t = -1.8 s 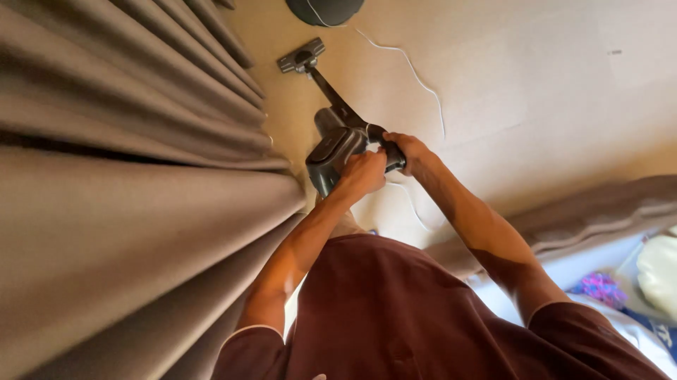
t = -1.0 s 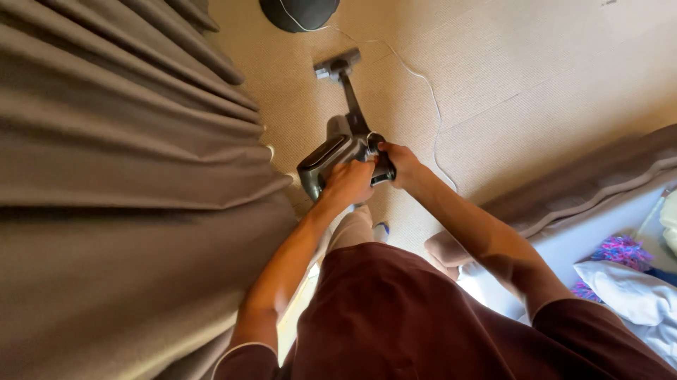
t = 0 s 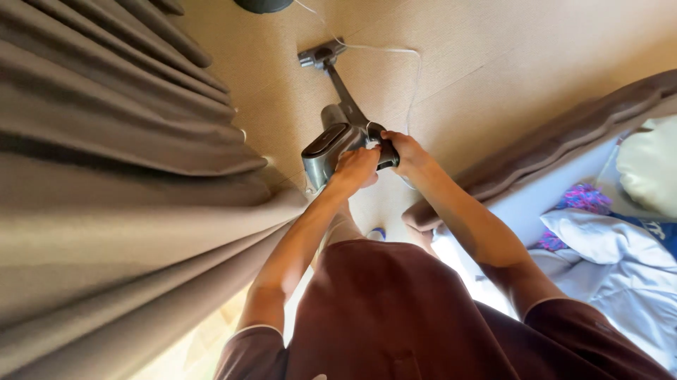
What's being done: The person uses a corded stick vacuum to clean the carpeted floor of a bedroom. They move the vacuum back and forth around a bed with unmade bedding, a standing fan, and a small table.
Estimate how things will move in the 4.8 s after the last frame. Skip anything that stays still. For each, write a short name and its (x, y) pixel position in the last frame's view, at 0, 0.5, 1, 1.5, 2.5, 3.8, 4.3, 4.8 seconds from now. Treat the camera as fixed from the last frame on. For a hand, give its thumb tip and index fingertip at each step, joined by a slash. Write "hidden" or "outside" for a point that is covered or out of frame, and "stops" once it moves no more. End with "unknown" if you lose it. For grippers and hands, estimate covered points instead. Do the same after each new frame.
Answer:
gray corded stick vacuum: (342, 135) (350, 133) (315, 51) (321, 80) (359, 173) (363, 127) (360, 93) outside
left hand: (371, 173)/(372, 155) (380, 170)/(381, 161) (341, 85)/(342, 77) (347, 119)/(348, 106) (388, 216)/(384, 198) (395, 160)/(390, 151) (383, 128)/(383, 119) (354, 14)/(359, 12)
right hand: (382, 132)/(383, 140) (396, 132)/(394, 139) (353, 53)/(357, 65) (358, 82)/(360, 92) (400, 174)/(401, 171) (407, 122)/(401, 124) (392, 95)/(392, 103) (374, 0)/(375, 12)

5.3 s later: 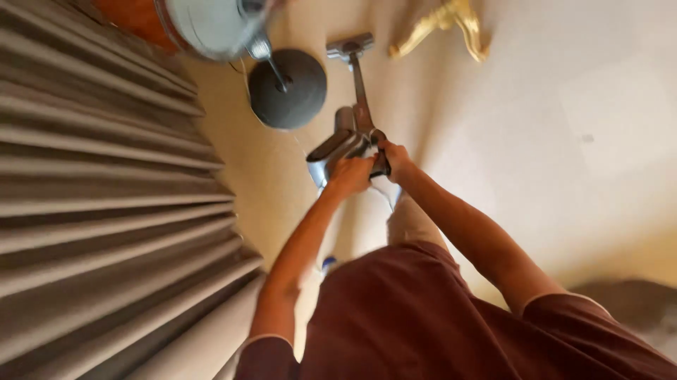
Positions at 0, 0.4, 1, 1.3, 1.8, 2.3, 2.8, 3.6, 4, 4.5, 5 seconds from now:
gray corded stick vacuum: (351, 140) (366, 99) (386, 121) (378, 88) (357, 40) (368, 82) (390, 112) (358, 34) (366, 73) (378, 86) (379, 15)
left hand: (366, 182)/(368, 169) (391, 133)/(387, 123) (429, 150)/(425, 136) (422, 116)/(415, 103) (396, 56)/(386, 45) (403, 118)/(400, 106) (428, 139)/(427, 136) (384, 65)/(380, 59) (394, 113)/(390, 102) (411, 127)/(404, 117) (406, 49)/(404, 41)
right hand: (381, 142)/(383, 148) (388, 101)/(391, 108) (419, 120)/(422, 119) (414, 83)/(413, 90) (380, 32)/(384, 39) (400, 81)/(402, 89) (428, 104)/(429, 112) (387, 43)/(386, 55) (397, 76)/(397, 87) (414, 87)/(415, 98) (414, 19)/(414, 29)

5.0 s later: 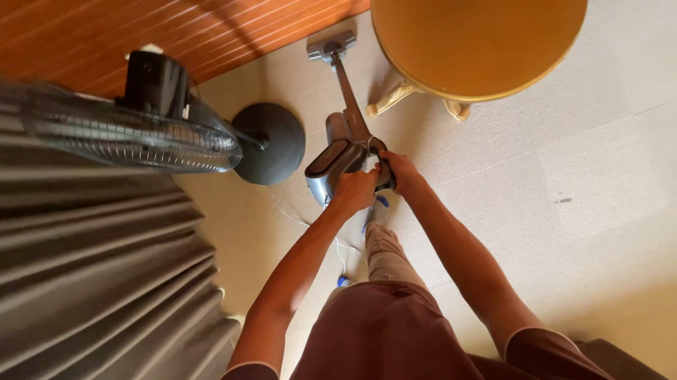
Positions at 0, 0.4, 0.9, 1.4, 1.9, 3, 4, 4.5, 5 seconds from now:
gray corded stick vacuum: (345, 149) (342, 154) (298, 242) (294, 321) outside (327, 257) outside (288, 318) (322, 275)
left hand: (370, 193)/(370, 180) (365, 197)/(363, 185) (312, 296)/(314, 281) outside/(316, 362) outside (315, 304)/(319, 295) outside (258, 364)/(270, 353) (296, 315)/(308, 305)
right hand: (382, 150)/(383, 159) (375, 155)/(376, 162) (334, 245)/(337, 249) (334, 336)/(339, 334) outside (348, 272)/(347, 274) outside (308, 348)/(304, 349) (338, 306)/(331, 306)

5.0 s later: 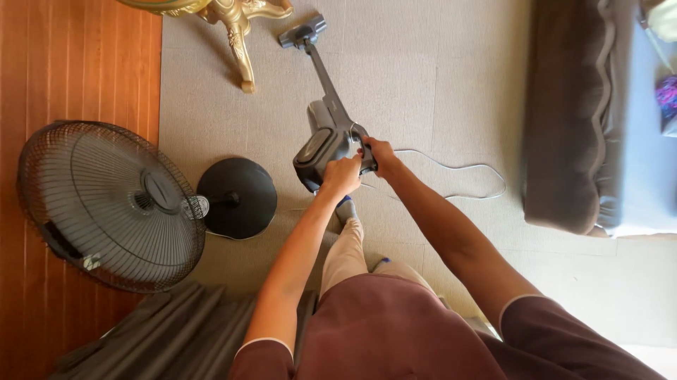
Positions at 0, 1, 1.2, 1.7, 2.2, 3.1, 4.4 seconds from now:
gray corded stick vacuum: (331, 137) (385, 250) (372, 212) (365, 144) (372, 207) (373, 188) (380, 268)
left hand: (358, 177)/(356, 165) (409, 291)/(400, 275) (385, 254)/(383, 243) (385, 188)/(384, 177) (383, 256)/(385, 246) (383, 237)/(385, 225) (388, 334)/(389, 318)
right hand: (366, 135)/(366, 145) (420, 244)/(421, 248) (401, 218)/(400, 221) (398, 152)/(399, 161) (406, 220)/(405, 228) (408, 197)/(405, 204) (426, 288)/(419, 294)

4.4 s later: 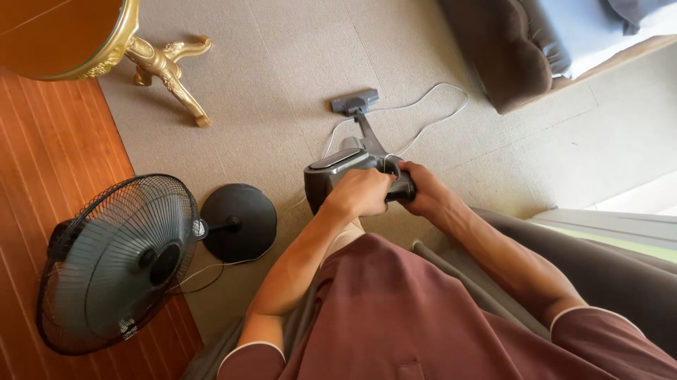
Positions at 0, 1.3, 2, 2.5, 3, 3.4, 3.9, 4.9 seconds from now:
gray corded stick vacuum: (350, 160) (334, 85) (355, 151) (357, 70) (372, 90) (382, 156) (389, 136) (424, 62)
left hand: (380, 205)/(378, 196) (351, 128)/(350, 112) (368, 192)/(369, 176) (364, 101)/(369, 96) (379, 128)/(385, 126) (392, 197)/(399, 193) (390, 175)/(393, 168) (419, 100)/(427, 96)
right hand: (403, 163)/(400, 172) (366, 84)/(364, 95) (393, 151)/(393, 159) (389, 71)/(388, 83) (406, 105)/(404, 116) (425, 178)/(418, 187) (425, 154)/(421, 163) (458, 84)/(451, 95)

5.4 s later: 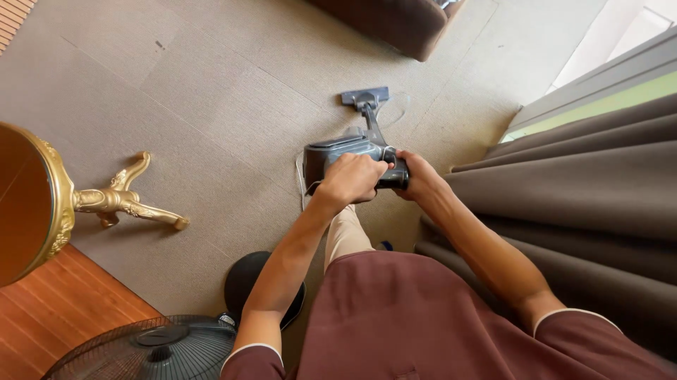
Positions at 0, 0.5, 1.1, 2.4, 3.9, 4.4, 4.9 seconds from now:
gray corded stick vacuum: (350, 148) (361, 121) (353, 81) (354, 83) (381, 69) (332, 6) outside
left hand: (367, 186)/(371, 177) (374, 158)/(379, 150) (361, 114)/(366, 110) (379, 112)/(373, 98) (422, 80)/(412, 72) (365, 13)/(359, 7) outside
right hand: (397, 151)/(397, 161) (403, 127)/(402, 137) (390, 91)/(387, 101) (382, 74)/(387, 83) (410, 47)/(413, 53) outside outside

